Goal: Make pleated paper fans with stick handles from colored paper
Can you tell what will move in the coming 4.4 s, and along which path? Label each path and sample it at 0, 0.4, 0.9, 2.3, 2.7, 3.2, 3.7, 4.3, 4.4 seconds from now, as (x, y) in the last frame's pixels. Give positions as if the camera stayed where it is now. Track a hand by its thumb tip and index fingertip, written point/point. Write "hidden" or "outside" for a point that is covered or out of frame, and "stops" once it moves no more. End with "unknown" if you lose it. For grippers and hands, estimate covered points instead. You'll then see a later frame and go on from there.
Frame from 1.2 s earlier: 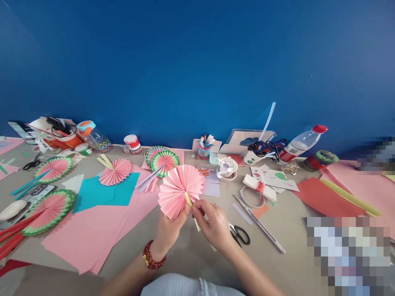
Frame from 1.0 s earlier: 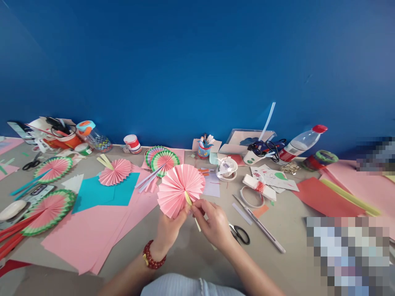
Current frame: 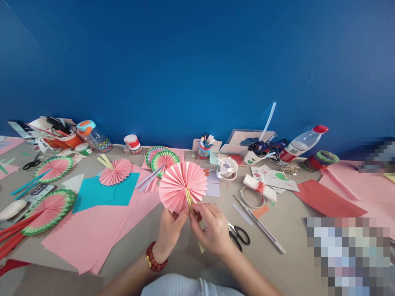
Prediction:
pink pleated paper fan with yellow and purple rim: (183, 187) (182, 187) (184, 189) (194, 191) (191, 199) (193, 205) (196, 204) (196, 206) (195, 208)
pale yellow paper handle strips: (194, 215) (194, 215) (196, 230) (201, 225) (203, 237) (212, 250) (213, 251) (215, 254) (219, 257)
left hand: (188, 206)/(189, 200) (189, 206)/(186, 199) (191, 210)/(189, 202) (192, 219)/(192, 199) (179, 200)/(181, 187) (190, 217)/(192, 207) (191, 215)/(195, 207) (190, 213)/(193, 201) (190, 208)/(190, 194)
right hand: (194, 214)/(191, 212) (196, 212)/(195, 217) (197, 212)/(195, 216) (204, 204)/(200, 204) (200, 208)/(198, 209) (199, 214)/(199, 218) stops

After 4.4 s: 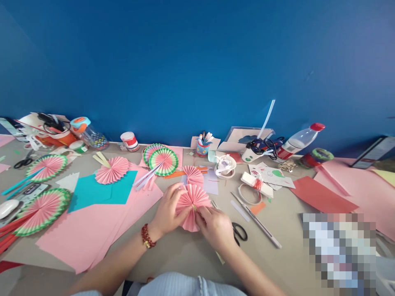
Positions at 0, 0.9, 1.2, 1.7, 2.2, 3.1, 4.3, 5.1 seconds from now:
pink pleated paper fan with yellow and purple rim: (193, 206) (197, 204) (197, 203) (197, 203) (198, 202) (196, 205) (185, 235) (186, 199)
pale yellow paper handle strips: (217, 253) (213, 250) (211, 253) (196, 212) (197, 212) (209, 238) (214, 228) (210, 214)
left hand: (188, 206)/(189, 192) (193, 214)/(195, 205) (189, 215)/(195, 207) (189, 216)/(193, 208) (189, 215)/(193, 208) (193, 214)/(194, 213) (201, 228)/(196, 220) (187, 216)/(192, 220)
right hand: (200, 212)/(199, 217) (201, 216)/(199, 219) (199, 216)/(198, 219) (201, 215)/(202, 218) (203, 215)/(202, 218) (213, 223)/(206, 221) (207, 228)/(206, 224) (205, 218)/(203, 231)

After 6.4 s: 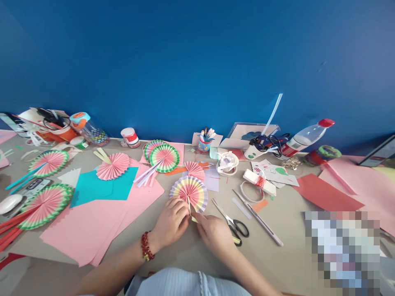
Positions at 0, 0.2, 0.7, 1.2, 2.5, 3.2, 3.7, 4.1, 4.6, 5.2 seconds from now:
pale yellow paper handle strips: (196, 220) (197, 220) (207, 245) (233, 236) (236, 234) (236, 234) (204, 242) (200, 237) (206, 238) (211, 237)
left hand: (187, 215)/(189, 219) (185, 214)/(188, 218) (187, 217)/(189, 219) (187, 215)/(190, 212) (187, 199)/(194, 195) (186, 197)/(193, 191) (188, 202)/(194, 191) (180, 194)/(179, 184) (180, 191)/(179, 178) (183, 195)/(182, 182)
right hand: (200, 222)/(193, 216) (202, 221)/(195, 216) (198, 218)/(196, 218) (196, 216)/(196, 213) (199, 214)/(200, 214) (200, 215)/(199, 213) (197, 214)/(197, 217) (197, 213)/(194, 212) (201, 209)/(193, 196) (196, 201)/(197, 204)

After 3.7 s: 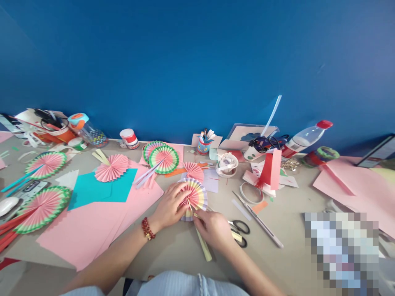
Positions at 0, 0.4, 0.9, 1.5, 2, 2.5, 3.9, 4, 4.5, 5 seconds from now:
pink pleated paper fan with yellow and purple rim: (192, 198) (189, 199) (190, 194) (194, 193) (191, 191) (191, 189) (197, 192) (197, 192) (196, 193) (192, 190)
pale yellow paper handle strips: (204, 244) (200, 239) (206, 241) (211, 240) (212, 240) (204, 236) (206, 239) (206, 239) (205, 240) (205, 243)
left hand: (188, 204)/(193, 193) (180, 195)/(179, 186) (180, 193)/(179, 180) (183, 197)/(182, 184) (185, 196)/(178, 174) (185, 194)/(186, 194) (190, 198)/(187, 194) (191, 198)/(187, 192) (183, 207)/(188, 200) (190, 205)/(201, 199)
right hand: (197, 217)/(197, 219) (196, 215)/(194, 214) (200, 211)/(193, 198) (196, 204)/(197, 206) (194, 205)/(198, 200) (197, 205)/(198, 200) (206, 204)/(207, 211) (206, 204)/(207, 211) (204, 204)/(201, 202) (204, 205)/(206, 208)

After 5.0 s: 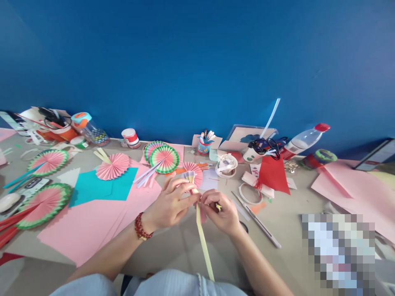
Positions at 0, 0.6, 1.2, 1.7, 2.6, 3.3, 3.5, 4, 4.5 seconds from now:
pink pleated paper fan with yellow and purple rim: (191, 189) (195, 201) (194, 202) (191, 205) (194, 219) (196, 220) (195, 220) (192, 224) (189, 219)
pale yellow paper handle strips: (204, 240) (192, 205) (206, 208) (209, 211) (248, 182) (243, 177) (235, 181) stops
left hand: (189, 203)/(200, 197) (187, 195)/(197, 192) (187, 197)/(194, 193) (182, 197)/(190, 195) (184, 212)/(197, 209) (187, 213)/(198, 209) (188, 213)/(197, 210) (186, 216)/(194, 212) (181, 212)/(190, 207)
right hand: (204, 204)/(205, 206) (204, 203)/(207, 202) (210, 208)/(204, 210) (218, 213)/(209, 215) (256, 174)/(254, 170) (254, 181)/(256, 176) (235, 187)/(232, 179) (206, 229)/(200, 220) (210, 228)/(196, 219)

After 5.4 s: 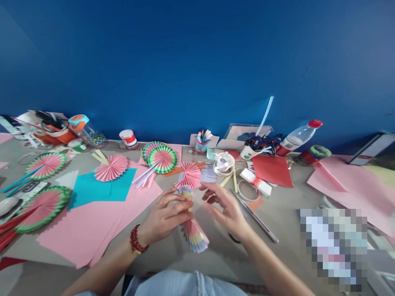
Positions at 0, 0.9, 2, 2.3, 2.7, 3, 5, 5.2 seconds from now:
pink pleated paper fan with yellow and purple rim: (191, 222) (188, 217) (173, 171) (183, 161) (194, 182) (195, 184) (259, 179) (259, 179)
small plain pink pleated paper fan: (189, 175) (189, 175) (189, 175) (189, 175) hidden hidden (195, 179) (203, 191)
left hand: (184, 214)/(194, 214) (175, 212)/(184, 198) (168, 175)/(168, 155) (177, 162)/(177, 141) (188, 183)/(187, 155) (184, 181)/(177, 158) (178, 186)/(184, 184) (181, 195)/(188, 194)
right hand: (205, 205)/(200, 189) (207, 189)/(208, 188) (206, 202)/(203, 189) (205, 202)/(201, 192) (209, 192)/(212, 177) (211, 192)/(213, 179) (264, 193)/(278, 181) (221, 197)/(229, 175)

